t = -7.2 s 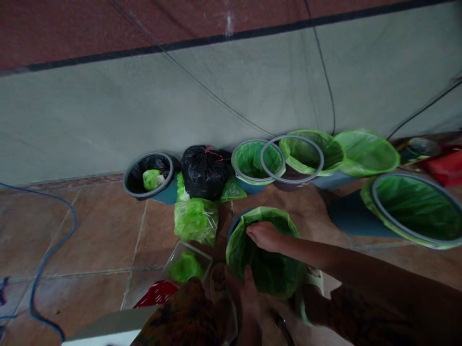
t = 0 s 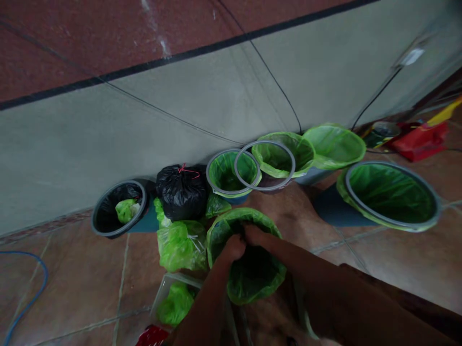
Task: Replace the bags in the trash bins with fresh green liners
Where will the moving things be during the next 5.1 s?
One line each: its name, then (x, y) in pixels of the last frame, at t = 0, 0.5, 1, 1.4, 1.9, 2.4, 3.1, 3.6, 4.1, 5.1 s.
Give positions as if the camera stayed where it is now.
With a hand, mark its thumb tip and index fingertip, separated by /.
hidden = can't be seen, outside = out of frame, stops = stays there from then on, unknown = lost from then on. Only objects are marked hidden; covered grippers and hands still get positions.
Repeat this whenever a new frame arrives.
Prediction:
green bin liner: (246, 258) (255, 278) (255, 278) (255, 278) (255, 278) (255, 278) (255, 278) (255, 278) (243, 263) (245, 257)
gray plastic bin ring: (265, 165) (255, 182) (242, 203) (228, 227) (211, 258) (196, 243) (195, 253) (223, 205) (97, 251) (181, 244)
left hand: (244, 242)/(247, 246) (249, 245)/(250, 241) (234, 224)/(232, 222) (183, 215)/(197, 213) (267, 233)/(261, 229) (261, 240)/(255, 233) (258, 246)/(250, 240) (144, 220)/(174, 211) (132, 236)/(130, 216) (206, 237)/(191, 222)

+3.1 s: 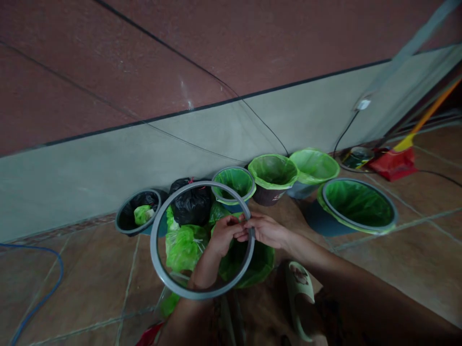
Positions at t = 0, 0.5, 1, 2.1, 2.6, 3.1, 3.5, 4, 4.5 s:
green bin liner: (245, 259) (245, 259) (239, 250) stops
gray plastic bin ring: (203, 239) (225, 206) (137, 232) (190, 240) (197, 228) (247, 241) (253, 245) (250, 247) (251, 249)
left hand: (247, 228)/(242, 226) (174, 208)/(194, 203) (162, 221)/(161, 208) (211, 232)/(199, 221) (156, 235)/(157, 225) unknown
right hand: (242, 228)/(239, 221) (256, 206)/(256, 201) (239, 247)/(234, 232) (231, 239)/(229, 242) (233, 221)/(237, 210) (268, 228)/(268, 223) (266, 230)/(269, 228) (265, 233)/(267, 232) (270, 235)/(271, 230)

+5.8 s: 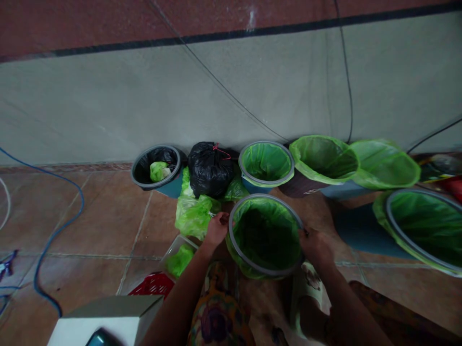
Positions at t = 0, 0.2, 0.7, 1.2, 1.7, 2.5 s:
right hand: (301, 230)/(301, 234) (300, 231)/(301, 234) (298, 234)/(302, 236) (298, 236)/(301, 241) (298, 239)/(299, 242) (283, 217)/(289, 204)

